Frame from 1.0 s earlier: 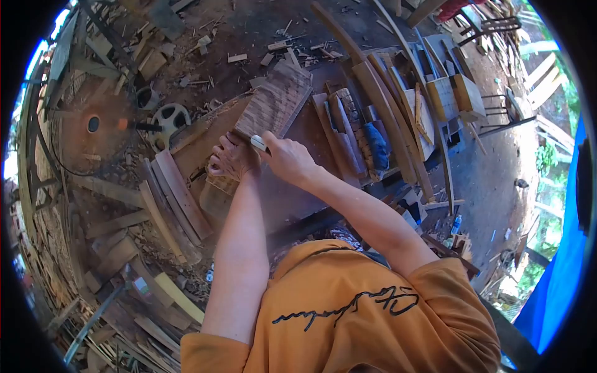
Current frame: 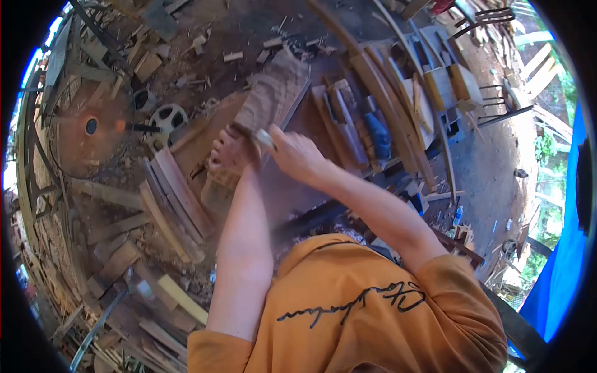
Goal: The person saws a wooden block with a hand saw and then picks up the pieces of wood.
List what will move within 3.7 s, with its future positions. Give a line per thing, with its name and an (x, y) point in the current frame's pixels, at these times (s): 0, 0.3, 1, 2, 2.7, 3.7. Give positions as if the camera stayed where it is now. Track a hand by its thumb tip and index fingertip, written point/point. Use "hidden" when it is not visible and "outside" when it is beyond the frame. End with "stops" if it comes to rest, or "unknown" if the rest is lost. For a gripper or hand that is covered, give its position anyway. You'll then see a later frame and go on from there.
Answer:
hand saw: (262, 138) (287, 146) (249, 130) (388, 143) (390, 140) (438, 240)
long wooden block with a saw cut: (258, 119) (258, 119) (258, 119) (258, 119) (283, 153) (351, 134)
left hand: (228, 129)/(227, 138) (229, 129)/(229, 138) (232, 126)/(228, 135) (278, 159)/(250, 121) (279, 190)/(296, 184) (340, 259)/(320, 232)
right hand: (268, 148)/(277, 141) (291, 158)/(300, 150) (256, 141)/(263, 133) (390, 157)/(402, 154) (388, 171)/(403, 158) (480, 172)/(438, 130)

